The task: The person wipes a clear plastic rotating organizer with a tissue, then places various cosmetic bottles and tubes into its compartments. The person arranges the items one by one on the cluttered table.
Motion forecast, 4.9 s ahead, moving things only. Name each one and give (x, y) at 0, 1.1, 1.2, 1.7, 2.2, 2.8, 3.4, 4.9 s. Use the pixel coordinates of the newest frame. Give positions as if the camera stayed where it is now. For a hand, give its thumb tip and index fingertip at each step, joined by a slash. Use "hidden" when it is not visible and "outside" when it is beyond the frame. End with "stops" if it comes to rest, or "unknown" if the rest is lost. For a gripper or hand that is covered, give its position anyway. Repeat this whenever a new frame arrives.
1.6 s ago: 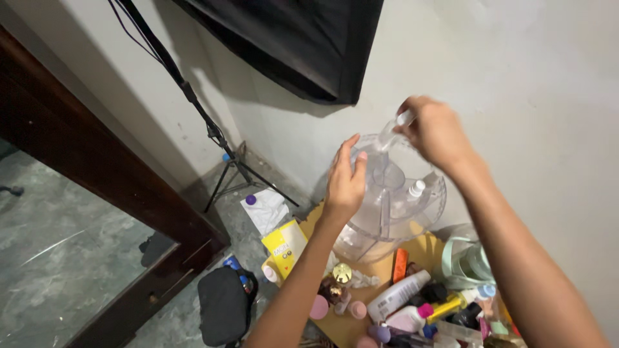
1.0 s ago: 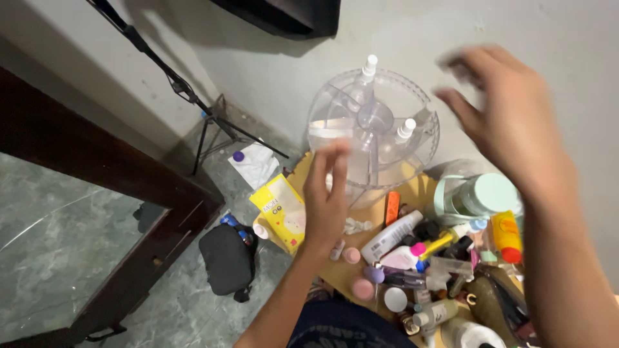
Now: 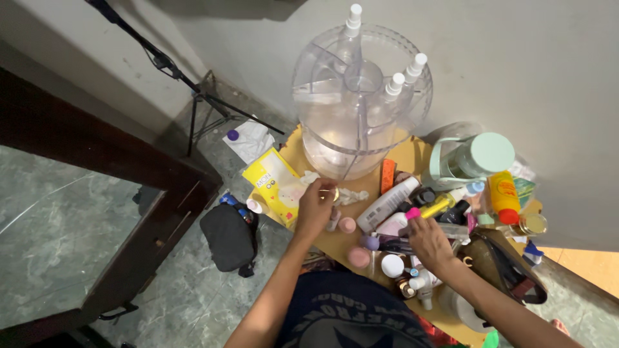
small dark bottle with white cap: (396, 246) (352, 196) (353, 198) (343, 204) (342, 192) (360, 192) (359, 191) (365, 178)
left hand: (333, 192)/(333, 184) (304, 161)/(317, 130) (291, 163)/(299, 131) (319, 174)/(327, 149) (303, 163)/(296, 143) (356, 188)/(349, 162) (338, 176)/(316, 146) (344, 176)/(317, 146)
right hand: (419, 241)/(418, 235) (362, 204)/(379, 193) (361, 207)/(377, 194) (349, 210)/(365, 198) (352, 203)/(361, 187) (365, 202)/(374, 190) (368, 202)/(379, 190) (377, 189)/(385, 178)

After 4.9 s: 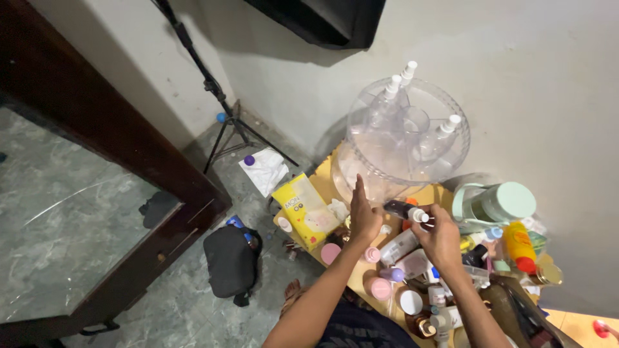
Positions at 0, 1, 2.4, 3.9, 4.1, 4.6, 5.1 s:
slim yellow bottle with white cap: (471, 241) (471, 241) (471, 241) (422, 196) (418, 193) hidden hidden
left hand: (378, 207)/(356, 176) (368, 231)/(356, 206) (384, 220)/(376, 203) (392, 204)/(386, 196) (390, 205)/(383, 196) (383, 209)/(382, 198) (389, 221)/(386, 206)
right hand: (414, 222)/(422, 213) (390, 193)/(394, 195) (493, 255)/(479, 236) (416, 206)/(423, 197) (408, 200)/(416, 197) (408, 200)/(411, 196) (437, 236)/(436, 222)

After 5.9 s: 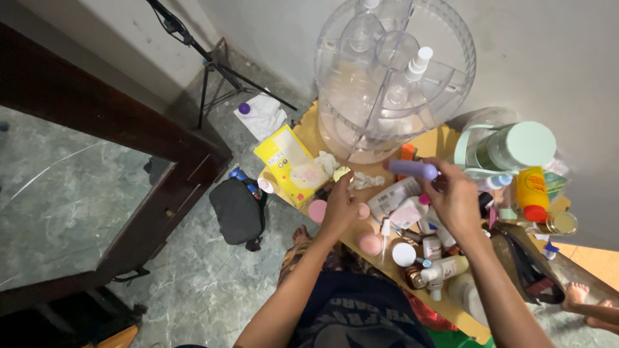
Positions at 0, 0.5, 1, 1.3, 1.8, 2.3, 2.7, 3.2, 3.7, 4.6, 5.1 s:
purple spray can: (412, 169) (412, 165) (426, 96) (409, 97) (412, 101) stops
tall pale yellow bottle with white cap: (444, 269) (444, 269) (444, 269) (444, 269) (444, 269) (444, 269) (444, 269) hidden hidden (487, 266) (433, 153)
left hand: (356, 203)/(351, 175) (356, 177)/(354, 161) (363, 132)/(372, 97) (364, 143)/(365, 107) (312, 175)/(301, 154) (307, 194)/(304, 181) (327, 213)/(321, 197) (340, 247)/(329, 226) (370, 257)/(357, 237) (427, 248)/(417, 230) (396, 198)/(374, 150)
right hand: (423, 183)/(426, 161) (417, 177)/(428, 155) (432, 98)/(446, 61) (410, 109)/(420, 58) (478, 152)/(496, 137) (354, 240)/(350, 223) (367, 235)/(367, 221) (422, 255)/(419, 240) (448, 300)/(436, 262) (498, 275)/(496, 255) (484, 164)/(492, 116)

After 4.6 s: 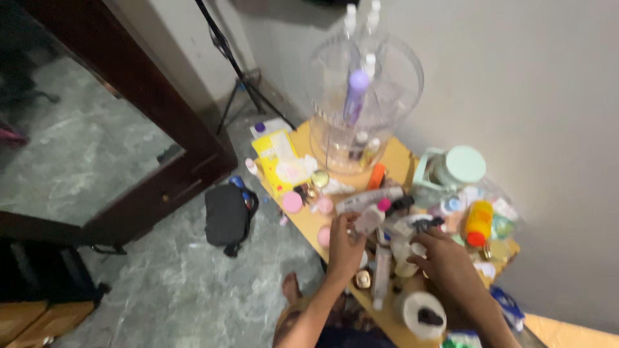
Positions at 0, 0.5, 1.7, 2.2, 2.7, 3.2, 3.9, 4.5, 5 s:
tall pale yellow bottle with white cap: (410, 262) (348, 108) (338, 73) stops
yellow bottle with red cap: (478, 223) (478, 223) (478, 223) (478, 223) (478, 223) (480, 212) (482, 210) (359, 175) (354, 156)
left hand: (363, 235)/(357, 216) (328, 151)/(316, 106) (243, 140)/(226, 122) (260, 166)/(224, 146) (326, 201)/(301, 173) (333, 208)/(307, 179) (353, 203)/(326, 174) (339, 190)/(328, 179) (354, 164)/(353, 154)
right hand: (411, 260)/(414, 244) (360, 95)/(370, 71) (303, 105)/(298, 91) (330, 214)/(331, 204) (422, 234)/(431, 225) (473, 234)/(479, 220) (487, 217)/(512, 214) (364, 183)/(380, 174) (353, 160)/(365, 153)

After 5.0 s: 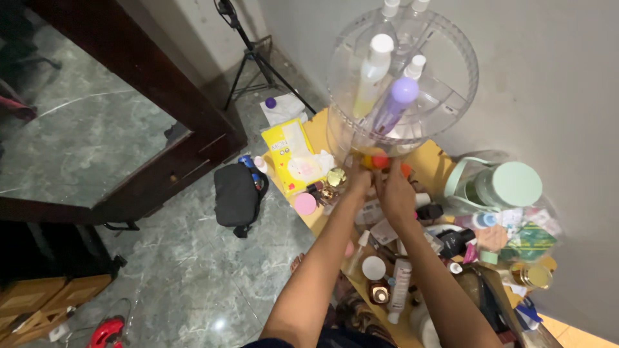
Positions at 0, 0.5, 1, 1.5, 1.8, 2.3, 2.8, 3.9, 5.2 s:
yellow bottle with red cap: (374, 160) (357, 152) stops
clear bottle with green cap: (487, 257) (495, 255) (501, 253) (567, 224) (521, 213) (394, 173) (389, 168) (373, 153) (369, 158)
left hand: (373, 170)/(372, 157) (376, 172)/(359, 158) (380, 183)/(360, 171) (368, 189)/(349, 173) (372, 183)/(364, 170) (373, 156)/(361, 149) (374, 146)/(360, 144) (364, 167)/(338, 152) (372, 166)/(337, 151)
right hand: (374, 170)/(389, 162) (501, 238)/(524, 233) (485, 228)/(517, 225) (565, 239)/(593, 222) (501, 223)/(534, 197) (387, 175)/(401, 158) (382, 171)/(394, 159) (376, 168)/(380, 164) (383, 164)/(385, 160)

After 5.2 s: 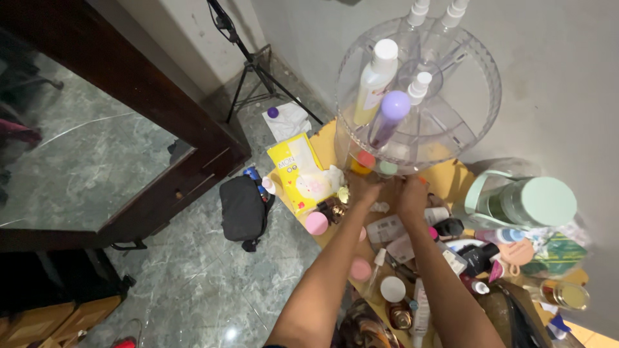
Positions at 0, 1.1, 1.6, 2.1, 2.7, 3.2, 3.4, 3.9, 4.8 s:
clear plastic rotating organizer: (410, 104) (410, 104) (410, 104) (410, 104) (410, 104) (410, 104) (405, 110) (405, 111) (398, 122)
pale bottle with bright pink cap: (405, 247) (432, 215) (403, 184) (403, 185) (400, 201) (400, 201) (400, 201) (400, 201) hidden
pink bottle with rounded cap: (360, 270) (360, 270) (360, 270) (360, 270) (360, 270) (368, 260) (394, 246) (393, 233) (371, 149)
left hand: (388, 180)/(350, 164) (384, 208)/(361, 185) (392, 184)/(379, 178) (403, 186)/(385, 169) (334, 214)/(328, 205) (339, 211)/(330, 192) (358, 179)/(344, 144) (387, 195)/(378, 163) (333, 209)/(323, 180)
right hand: (400, 177)/(402, 173) (449, 220)/(449, 206) (423, 197)/(408, 179) (421, 196)/(413, 174) (367, 269)/(377, 251) (366, 272)/(380, 246) (391, 257)/(413, 232) (384, 243)/(414, 221) (363, 164)/(380, 156)

